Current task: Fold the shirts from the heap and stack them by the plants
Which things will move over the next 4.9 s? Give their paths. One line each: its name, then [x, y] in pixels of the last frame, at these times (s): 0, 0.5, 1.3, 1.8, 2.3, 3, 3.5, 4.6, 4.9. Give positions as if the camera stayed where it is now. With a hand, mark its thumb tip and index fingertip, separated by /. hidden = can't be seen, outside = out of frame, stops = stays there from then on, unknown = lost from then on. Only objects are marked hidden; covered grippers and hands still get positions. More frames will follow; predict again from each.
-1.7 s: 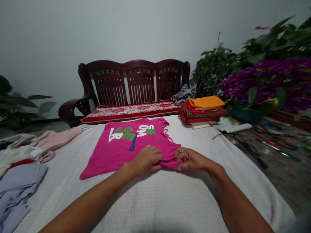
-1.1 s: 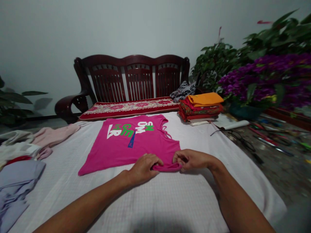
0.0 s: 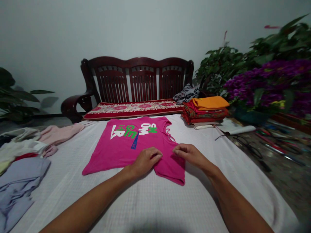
left hand: [162, 156]/[162, 159] [159, 166]/[161, 153] [106, 141]/[104, 138] [106, 120]/[106, 125] [113, 118]/[113, 118] [111, 122]/[109, 125] [108, 121]/[108, 122] [122, 126]/[118, 122] [122, 126]/[118, 122]
right hand: [174, 154]/[172, 156] [171, 155]/[169, 144] [172, 153]/[169, 145] [171, 117]/[171, 121] unknown

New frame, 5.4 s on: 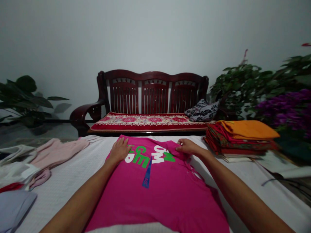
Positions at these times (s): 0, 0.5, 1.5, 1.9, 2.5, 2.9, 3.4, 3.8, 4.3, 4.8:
magenta printed T-shirt: [148, 177] [149, 177] [149, 176] [148, 177] [151, 188] [151, 195] [150, 202] [151, 196] [150, 192] [143, 162]
left hand: [131, 145]/[127, 139] [131, 145]/[128, 139] [128, 144]/[125, 136] [122, 141]/[121, 133] [103, 167]/[105, 166] [90, 195]/[97, 192] [80, 214]/[86, 209] [96, 179]/[100, 175] [109, 170]/[105, 169] [104, 147]/[102, 141]
right hand: [178, 148]/[179, 148] [176, 159]/[174, 159] [170, 150]/[170, 150] [176, 153]/[174, 156] [196, 175]/[195, 176] [207, 205]/[210, 208] [220, 226]/[217, 227] [211, 192]/[210, 192] [199, 184]/[201, 184] [187, 148]/[187, 146]

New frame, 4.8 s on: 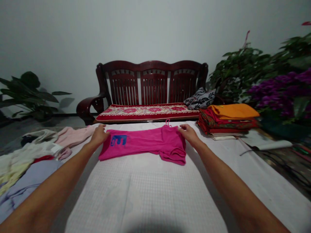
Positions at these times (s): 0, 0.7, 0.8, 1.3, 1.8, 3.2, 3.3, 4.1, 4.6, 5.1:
left hand: [110, 131]/[108, 126] [168, 155]/[168, 154] [168, 156]/[168, 154] [165, 154]/[166, 154] [161, 153]/[164, 152] [163, 152]/[165, 149] [163, 152]/[165, 150] [162, 152]/[164, 143] [164, 159]/[166, 147] [161, 157]/[168, 152]
right hand: [180, 129]/[180, 128] [187, 157]/[182, 152] [186, 158]/[181, 152] [184, 156]/[182, 153] [186, 154]/[182, 152] [184, 157]/[179, 153] [184, 157]/[179, 152] [171, 162]/[165, 154] [171, 161]/[165, 152] [185, 158]/[180, 154]

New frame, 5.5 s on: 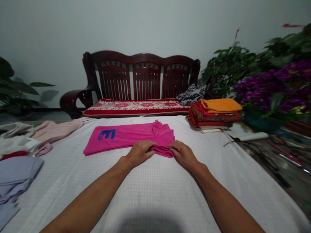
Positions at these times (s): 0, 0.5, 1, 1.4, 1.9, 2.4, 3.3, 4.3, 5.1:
left hand: [154, 151]/[157, 145] [150, 151]/[156, 150] [151, 151]/[154, 152] [167, 145]/[168, 144] [169, 152]/[170, 143] [169, 153]/[172, 144] [170, 153]/[174, 146] [171, 154]/[175, 148] [155, 130]/[155, 124]
right hand: [171, 149]/[166, 148] [173, 154]/[170, 155] [175, 155]/[168, 155] [174, 156]/[168, 156] [178, 131]/[175, 128] [174, 130]/[172, 130] [175, 129]/[172, 127] [169, 126]/[164, 125] [162, 134]/[160, 127]

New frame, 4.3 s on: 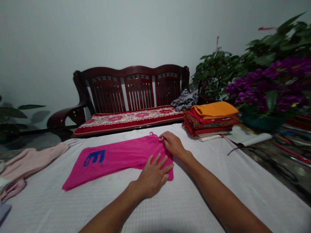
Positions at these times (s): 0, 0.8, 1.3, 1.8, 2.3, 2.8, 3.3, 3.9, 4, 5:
magenta printed T-shirt: [121, 154] [121, 153] [127, 155] [123, 157] stops
left hand: [169, 175]/[174, 165] [149, 145]/[150, 137] [98, 151]/[99, 149] [77, 181]/[81, 179] [75, 171]/[80, 168] [81, 163]/[81, 155] [78, 181]/[77, 183] [72, 182]/[70, 186] [71, 182]/[70, 186] [76, 183]/[79, 177]
right hand: [164, 139]/[159, 138] [158, 149]/[156, 140] [158, 148]/[155, 140] [141, 163]/[141, 162] [142, 158]/[142, 161] [141, 157]/[141, 158] [140, 163]/[140, 164] [144, 161]/[141, 163] [144, 161]/[141, 163] [145, 158]/[142, 159]

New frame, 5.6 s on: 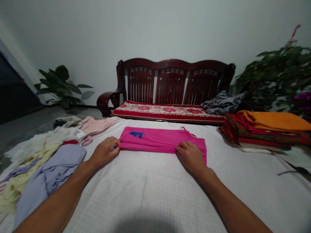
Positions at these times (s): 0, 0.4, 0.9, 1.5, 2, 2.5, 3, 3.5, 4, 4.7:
left hand: [117, 148]/[119, 148] [115, 148]/[117, 148] [113, 150]/[117, 149] [120, 144]/[116, 148] [119, 142]/[119, 139] [128, 140]/[132, 138] [127, 140]/[130, 131] [120, 147]/[125, 141] [112, 151]/[117, 151] [119, 146]/[117, 146]
right hand: [177, 151]/[176, 151] [179, 153]/[177, 152] [181, 159]/[177, 160] [187, 143]/[183, 142] [181, 152]/[180, 149] [184, 153]/[179, 151] [181, 154]/[176, 151] [182, 154]/[177, 153] [185, 158]/[178, 156] [183, 158]/[177, 155]

